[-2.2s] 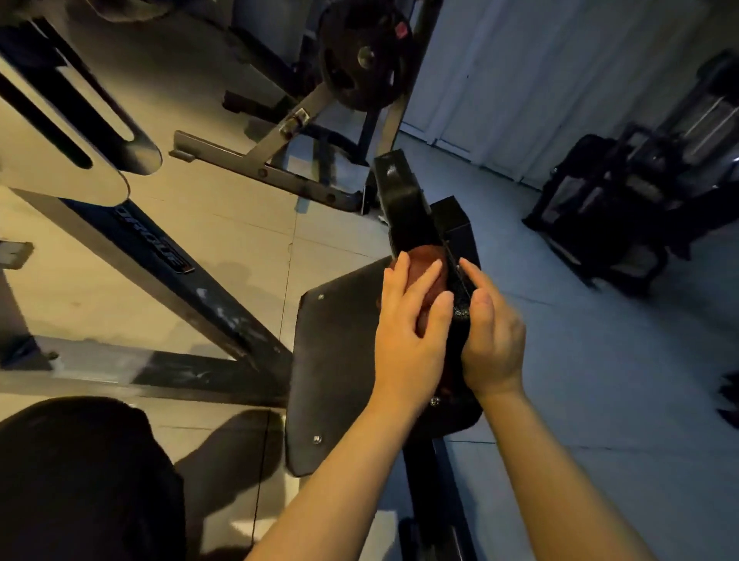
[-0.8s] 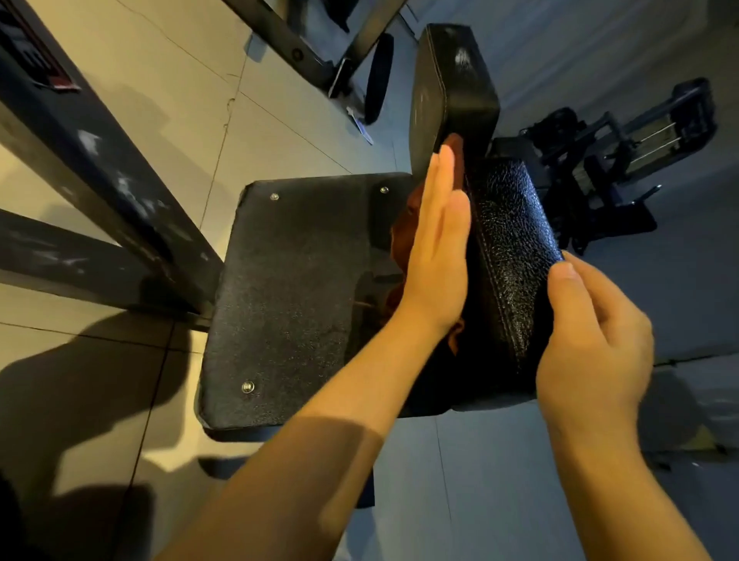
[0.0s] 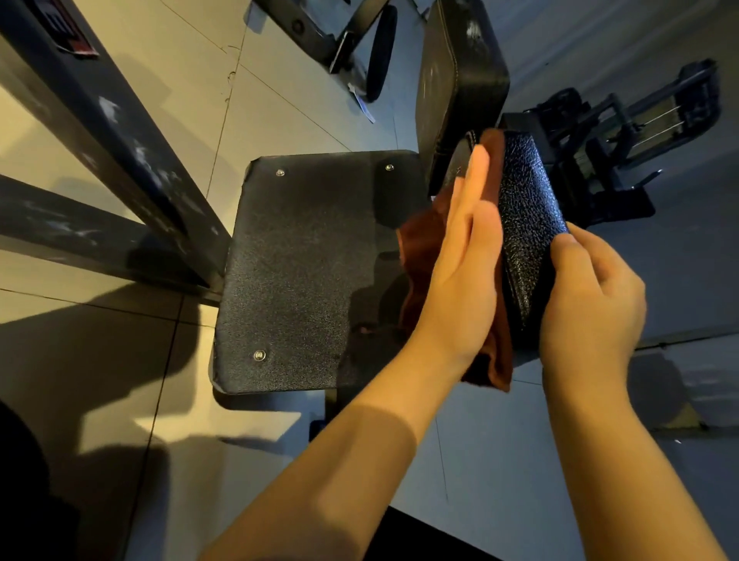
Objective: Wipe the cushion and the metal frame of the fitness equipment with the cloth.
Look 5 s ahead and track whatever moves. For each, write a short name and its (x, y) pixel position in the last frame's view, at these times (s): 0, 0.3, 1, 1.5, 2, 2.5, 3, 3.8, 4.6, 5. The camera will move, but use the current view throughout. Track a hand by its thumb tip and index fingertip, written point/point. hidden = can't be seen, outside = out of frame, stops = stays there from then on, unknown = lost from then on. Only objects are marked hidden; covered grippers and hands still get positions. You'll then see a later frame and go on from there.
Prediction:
reddish-brown cloth: (430, 254) (412, 232) (422, 230) (458, 384) (425, 289) (455, 402) outside (477, 443) outside outside
left hand: (493, 198)/(476, 157) (449, 189)/(439, 168) (473, 188)/(471, 145) (442, 263)/(449, 247) (495, 207)/(473, 168) (445, 304)/(463, 284) (572, 473)/(605, 404) (474, 418)/(462, 376) outside outside
right hand: (567, 234)/(545, 211) (565, 233)/(534, 227) (571, 239)/(552, 213) (587, 247)/(561, 214) (586, 249)/(555, 215) (587, 246)/(552, 215) (681, 443)/(605, 385) (475, 394)/(477, 369) outside outside

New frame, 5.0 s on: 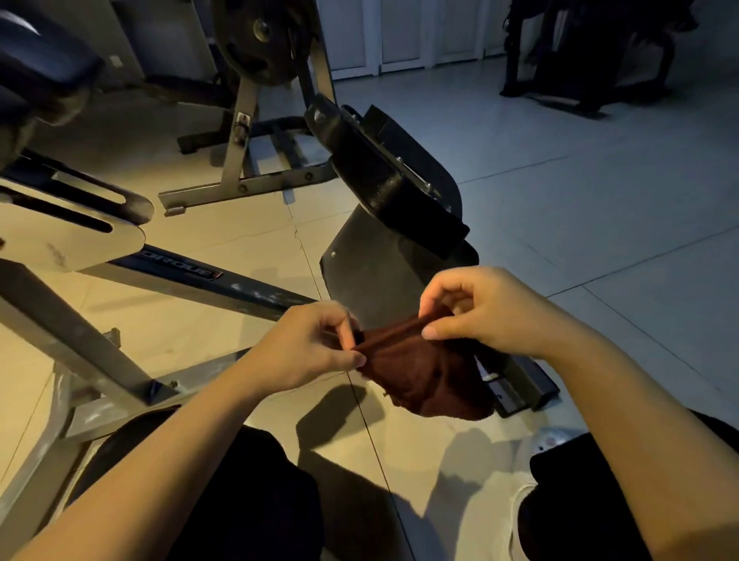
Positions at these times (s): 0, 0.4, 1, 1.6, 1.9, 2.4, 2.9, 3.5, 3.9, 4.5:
reddish-brown cloth: (425, 368) (352, 346) (265, 335) (397, 320) (404, 291) (397, 259) (364, 290) (359, 293) (411, 221) (363, 299)
left hand: (366, 360)/(351, 357) (309, 322)/(307, 304) (228, 274)/(228, 272) (306, 307)/(309, 296) (339, 344)/(343, 333) (356, 346)/(361, 325) (358, 354)/(360, 329) (377, 371)/(369, 356) (372, 372)/(368, 347) (370, 371)/(367, 344)
right hand: (420, 329)/(418, 317) (375, 309)/(368, 278) (284, 268)/(280, 261) (404, 272)/(406, 267) (364, 322)/(374, 300) (395, 269)/(394, 242) (359, 299)/(350, 284) (343, 315)/(337, 297) (408, 227)/(411, 206) (357, 307)/(346, 294)

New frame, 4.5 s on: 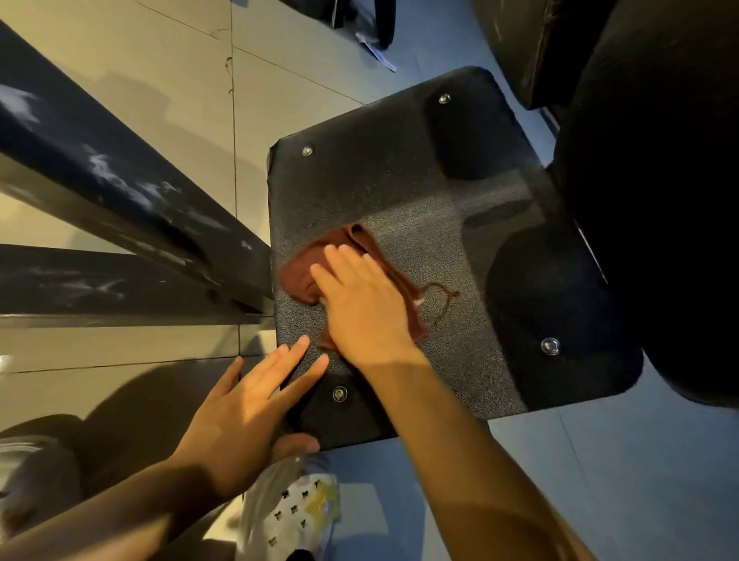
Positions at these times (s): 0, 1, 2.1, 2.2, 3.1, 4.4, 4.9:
reddish-brown cloth: (346, 278) (418, 270) (541, 290) (519, 246) (397, 289) (492, 216) (390, 298)
left hand: (317, 437)/(319, 363) (287, 417)/(294, 379) (307, 460)/(323, 396) (304, 461)/(319, 401) (283, 407)/(288, 389) (305, 422)/(316, 373) (335, 431)/(335, 369)
right hand: (330, 288)/(316, 251) (406, 297)/(408, 261) (501, 300)/(527, 257) (485, 256)/(510, 210) (355, 309)/(368, 264) (490, 225)/(509, 190) (382, 331)/(377, 293)

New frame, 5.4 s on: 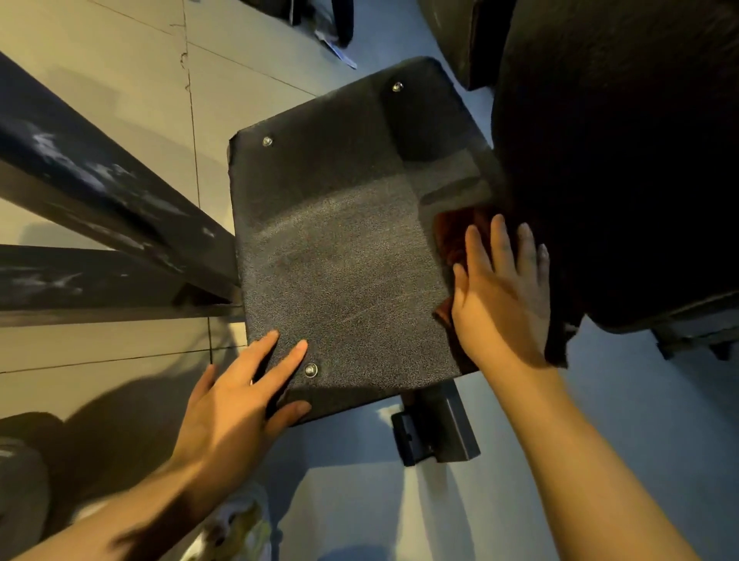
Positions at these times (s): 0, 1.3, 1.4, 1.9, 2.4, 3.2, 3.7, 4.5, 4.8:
reddish-brown cloth: (485, 260) (451, 283) (414, 294) (292, 343) (473, 298) (230, 258) hidden hidden outside
left hand: (306, 405)/(306, 350) (288, 401)/(279, 359) (278, 400)/(258, 354) (229, 394)/(221, 354) (264, 402)/(278, 360) (266, 140)/(235, 129) unknown
right hand: (462, 268)/(478, 245) (423, 291)/(441, 259) (374, 318)/(394, 272) (268, 391)/(266, 367) (452, 317)/(466, 285) (281, 237)/(256, 218) unknown

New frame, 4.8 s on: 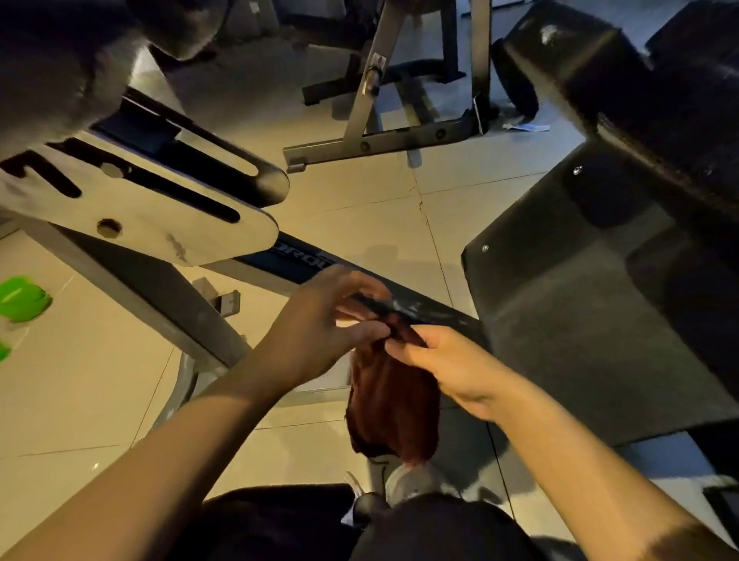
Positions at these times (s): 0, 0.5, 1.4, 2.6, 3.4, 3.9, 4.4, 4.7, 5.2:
reddish-brown cloth: (393, 399) (407, 298) (432, 307) (405, 310) (388, 304) (308, 266) (453, 327) (432, 321) (382, 300)
left hand: (391, 329)/(397, 295) (321, 311)/(300, 278) (326, 306)/(305, 279) (271, 303)/(266, 276) (250, 292)/(228, 227) (257, 290)/(231, 225) (272, 293)/(237, 220) (276, 294)/(238, 220) (330, 326)/(330, 266)
right hand: (384, 347)/(374, 348) (368, 302)/(361, 275) (398, 294)/(404, 276) (388, 332)/(396, 307) (364, 324)/(381, 278) (257, 295)/(269, 232) (440, 354)/(449, 302) (413, 340)/(425, 292) (363, 323)/(376, 272)

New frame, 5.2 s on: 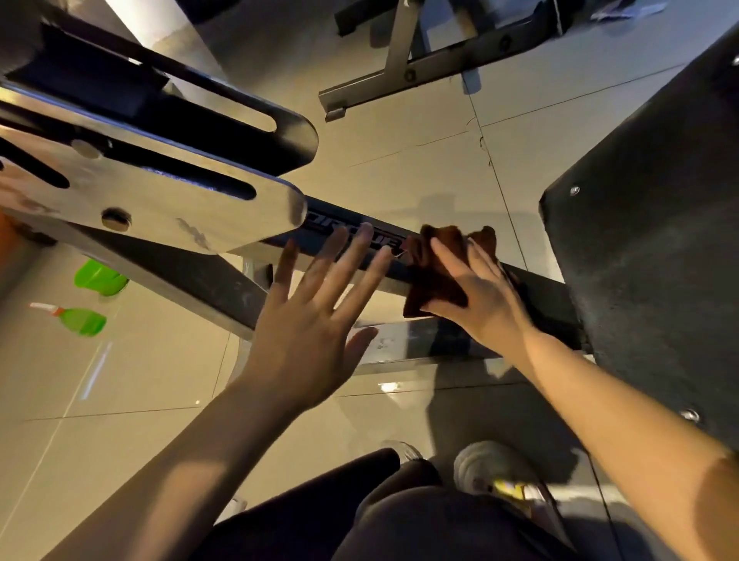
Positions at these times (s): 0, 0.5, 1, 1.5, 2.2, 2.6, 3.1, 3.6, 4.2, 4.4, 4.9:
reddish-brown cloth: (445, 271) (535, 301) (367, 254) (544, 301) (381, 275) (365, 254) (369, 258) (355, 257) (538, 305) (499, 302) (410, 268)
left hand: (383, 316)/(377, 241) (360, 320)/(357, 243) (376, 300)/(360, 226) (367, 308)/(355, 236) (258, 282)/(190, 197) (260, 277)/(210, 201) (234, 269)/(199, 201) (235, 270)/(205, 204) (275, 295)/(234, 227) stops
right hand: (422, 300)/(435, 236) (541, 335)/(530, 261) (357, 290)/(348, 214) (542, 334)/(551, 260) (396, 297)/(378, 224) (371, 282)/(365, 199) (323, 284)/(328, 221) (258, 241)/(283, 200) (499, 317)/(526, 277) (449, 310)/(477, 255) (373, 299)/(395, 222)

